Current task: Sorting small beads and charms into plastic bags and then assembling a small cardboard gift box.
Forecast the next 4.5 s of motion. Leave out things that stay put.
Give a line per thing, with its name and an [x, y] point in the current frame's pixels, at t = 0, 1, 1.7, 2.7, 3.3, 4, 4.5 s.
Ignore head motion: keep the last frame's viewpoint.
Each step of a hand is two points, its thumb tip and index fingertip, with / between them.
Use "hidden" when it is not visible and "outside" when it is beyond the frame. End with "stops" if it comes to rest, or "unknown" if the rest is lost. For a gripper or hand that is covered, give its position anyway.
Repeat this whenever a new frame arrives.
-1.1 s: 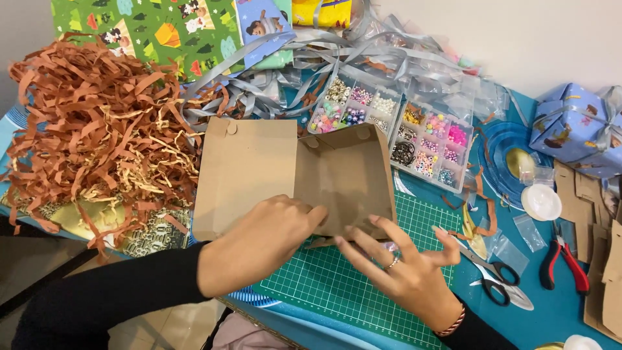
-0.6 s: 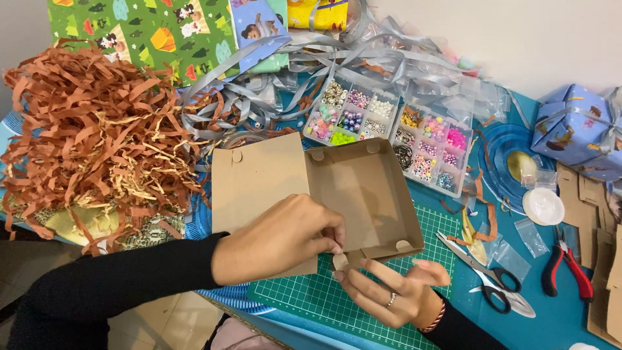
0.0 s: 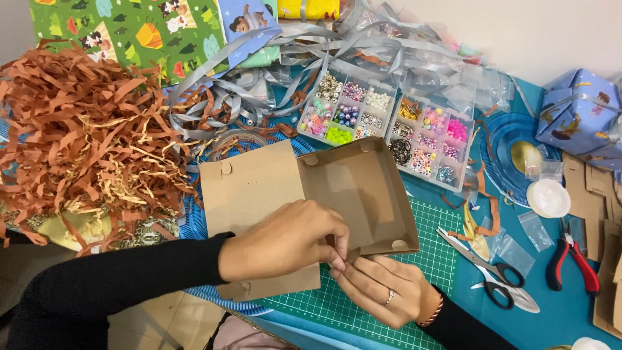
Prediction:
brown cardboard gift box: [309, 216] [304, 220] [362, 212] [326, 206] [319, 204] [321, 207] [330, 206]
left hand: [333, 254]/[334, 264] [258, 241]/[247, 218] [243, 210]/[226, 149] [398, 335]/[363, 284] [342, 273]/[336, 276] [363, 271]/[350, 285] [385, 319]/[357, 257]
right hand: [335, 274]/[336, 273] [347, 260]/[337, 257] [334, 284]/[356, 299] [419, 223]/[427, 233] [387, 260]/[393, 253] [366, 271]/[380, 271] [367, 270]/[380, 268]

